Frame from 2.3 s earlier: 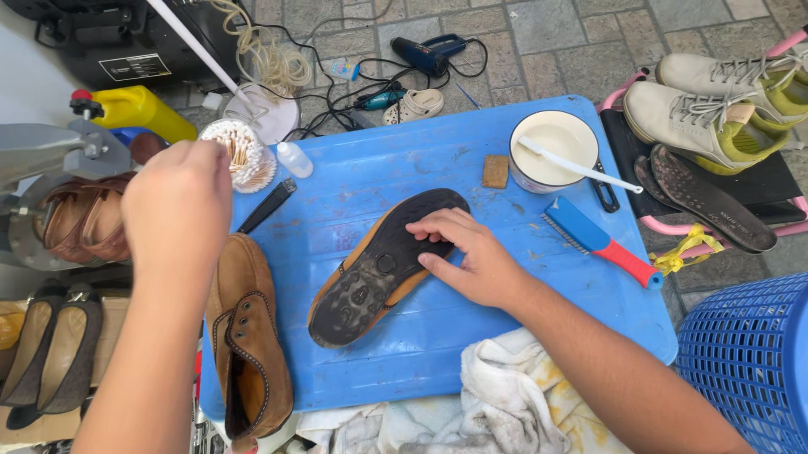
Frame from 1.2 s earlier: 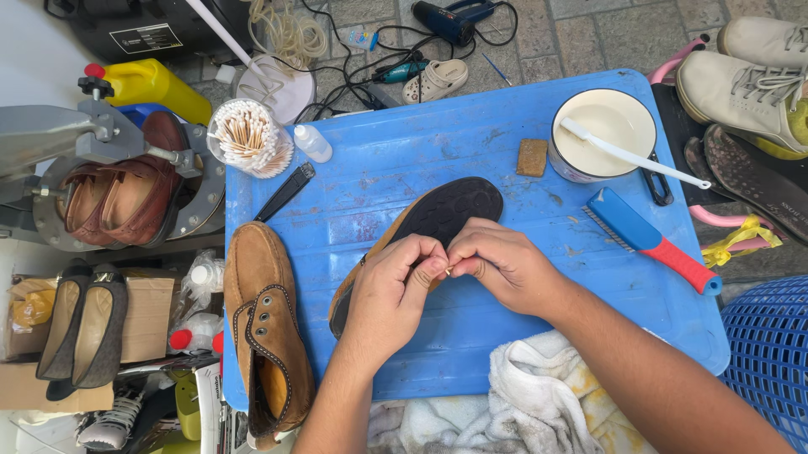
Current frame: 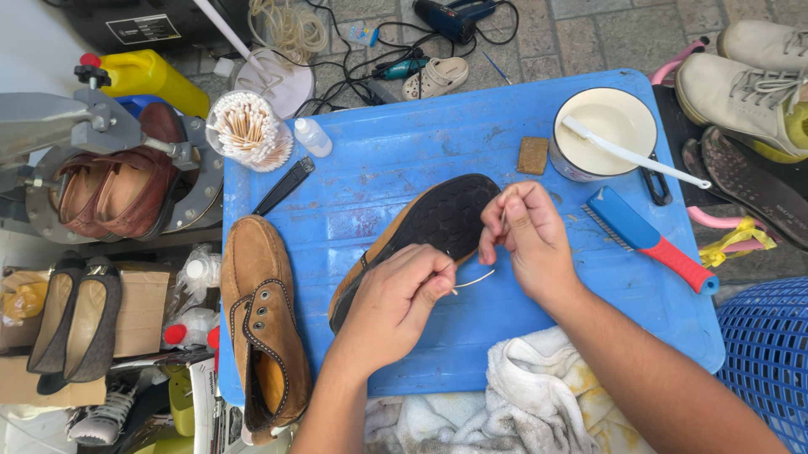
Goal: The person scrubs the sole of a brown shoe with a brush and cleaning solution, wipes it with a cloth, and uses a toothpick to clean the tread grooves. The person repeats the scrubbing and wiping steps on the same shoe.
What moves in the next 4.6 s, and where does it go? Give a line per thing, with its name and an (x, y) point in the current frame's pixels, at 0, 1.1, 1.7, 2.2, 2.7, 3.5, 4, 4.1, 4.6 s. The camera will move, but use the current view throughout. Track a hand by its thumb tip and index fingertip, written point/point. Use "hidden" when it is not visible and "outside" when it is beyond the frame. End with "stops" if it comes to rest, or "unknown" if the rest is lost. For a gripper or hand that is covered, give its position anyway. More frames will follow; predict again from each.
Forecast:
wooden cotton swab: (502, 227) (457, 258) stops
left hand: (447, 277)/(443, 279) (435, 294)/(419, 204) (444, 293)/(420, 202) stops
right hand: (514, 202)/(503, 207) (471, 264)/(463, 255) (474, 265)/(464, 256) (472, 264)/(464, 254) (472, 263)/(464, 252) (472, 266)/(470, 258) (476, 280)/(467, 265) (474, 280)/(463, 265) (475, 274)/(465, 263)

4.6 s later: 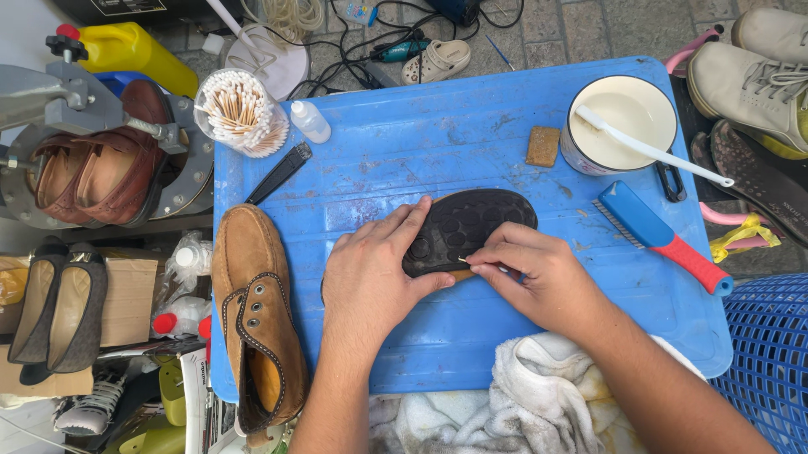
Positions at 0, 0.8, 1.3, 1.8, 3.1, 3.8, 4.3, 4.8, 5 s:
brown suede shoe with black sole: (429, 242) (429, 241) (429, 242) (429, 243) (429, 243) (430, 244) (440, 254) (425, 241) (427, 241)
wooden cotton swab: (465, 260) (465, 255) (465, 255) (465, 258) (468, 259) (469, 258) (524, 210) (523, 208) (530, 205)
left hand: (452, 290)/(424, 195) (451, 291)/(424, 194) (451, 293)/(424, 197) (452, 293)/(425, 197) (452, 293)/(425, 196) (452, 294)/(419, 198) (445, 299)/(414, 217) (424, 283)/(407, 199) (426, 284)/(404, 200)
right hand: (482, 271)/(472, 260) (486, 261)/(476, 251) (486, 263)/(475, 253) (485, 265)/(475, 255) (483, 265)/(479, 258) (486, 266)/(480, 254) (534, 218)/(537, 207) (528, 214)/(525, 204) (531, 210)/(524, 191)

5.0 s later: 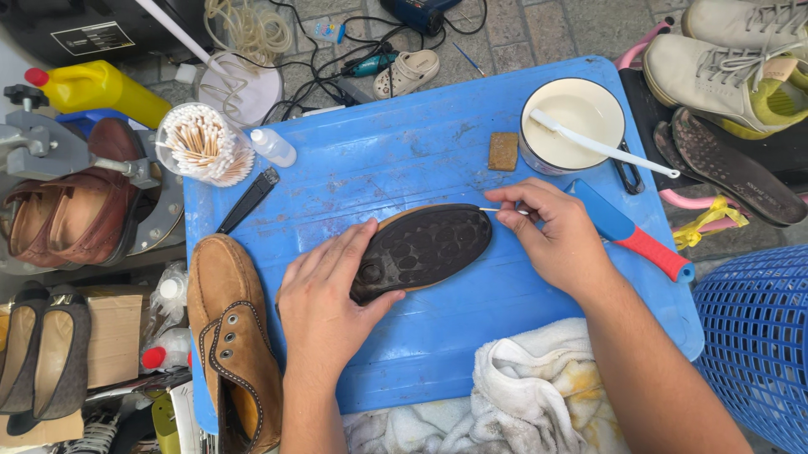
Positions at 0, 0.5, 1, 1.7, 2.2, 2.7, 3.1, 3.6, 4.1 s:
brown suede shoe with black sole: (398, 256) (394, 260) (392, 263) (394, 265) (390, 280) (399, 265) (419, 256) (425, 271) (425, 271)
brown suede shoe with black sole: (234, 346) (234, 346) (234, 346) (234, 346) (234, 346) (223, 335) (164, 338) (273, 258) (284, 256)
wooden cotton swab: (499, 211) (529, 193) (510, 208) (516, 209) (511, 213) hidden hidden hidden hidden
left hand: (401, 299)/(370, 218) (410, 278)/(352, 252) (391, 272)/(359, 243) (389, 274)/(358, 243) (381, 292)/(341, 253) (288, 383)/(206, 360) (109, 422)/(54, 407) (175, 317)/(158, 287) (197, 305)/(179, 278)
right hand: (500, 216)/(492, 198) (493, 228)/(522, 219) (477, 238)/(518, 232) (482, 238)/(522, 233) (482, 229)/(520, 235) (491, 208)/(515, 221) (503, 201)/(528, 215) (507, 207)/(530, 215) (507, 201)/(530, 208)

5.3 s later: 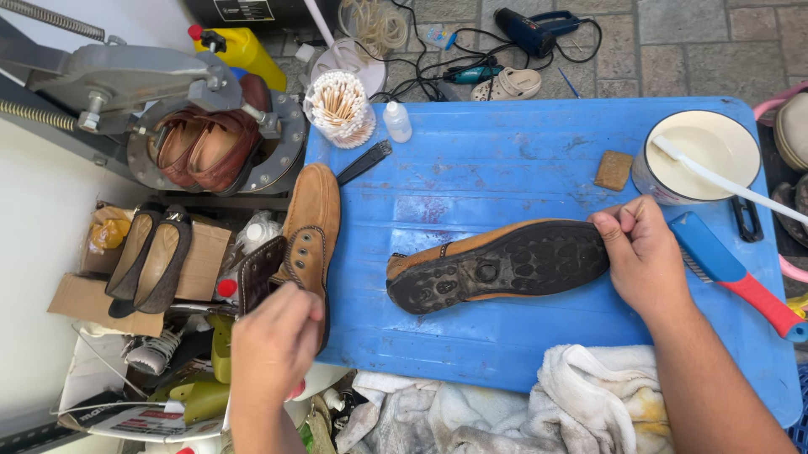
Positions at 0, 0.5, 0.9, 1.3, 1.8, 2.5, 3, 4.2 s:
brown suede shoe with black sole: (499, 266) (496, 261) (501, 253) (471, 241) (467, 248) (469, 263) (468, 260) (456, 261)
wooden cotton swab: hidden hidden hidden (602, 229) (633, 306) stops
blue and red scrub brush: (735, 274) (735, 274) (735, 274) (735, 274) (729, 256) (751, 176) (722, 154) (510, 271)
left hand: (307, 319)/(308, 317) (349, 316)/(346, 308) (488, 299)/(486, 218) (464, 289)/(443, 205) (472, 298)/(445, 215) (472, 309)/(457, 211) (473, 310)/(453, 212) (480, 299)/(432, 218)
right hand: (601, 218)/(621, 230) (598, 214)/(622, 231) (592, 209)/(619, 227) (578, 244)/(592, 227) (734, 276)/(777, 246) (759, 212)/(775, 170) (748, 178)/(738, 144) (509, 294)/(523, 258)

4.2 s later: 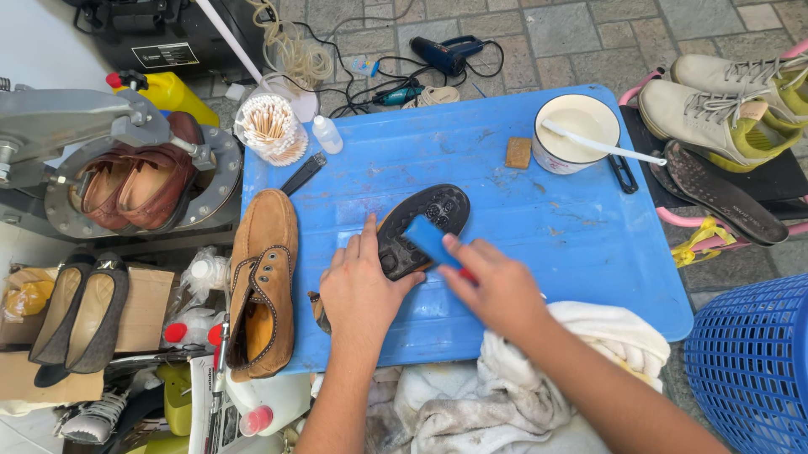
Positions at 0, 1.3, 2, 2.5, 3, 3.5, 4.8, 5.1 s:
blue and red scrub brush: (448, 255) (450, 242) (480, 211) (434, 259) (453, 254) (471, 231) (474, 215) (475, 218)
right hand: (447, 269)/(454, 237) (442, 260)/(452, 230) (462, 226)/(474, 202) (434, 276)/(441, 244) (453, 268)/(459, 239) (458, 246)/(469, 218) (473, 233)/(473, 202) (477, 241)/(476, 205)

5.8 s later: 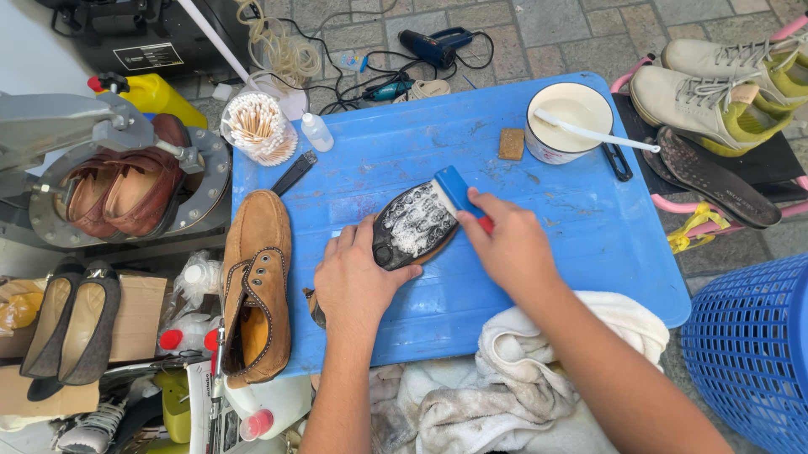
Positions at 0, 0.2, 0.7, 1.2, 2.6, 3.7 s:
blue and red scrub brush: (470, 206) (420, 248) (479, 188) (434, 228) (415, 245) (410, 258)
right hand: (456, 217)/(464, 193) (423, 257)/(427, 226) (486, 196)/(483, 181) (428, 245)/(432, 215) (415, 264)/(417, 236) (414, 284)/(415, 249)

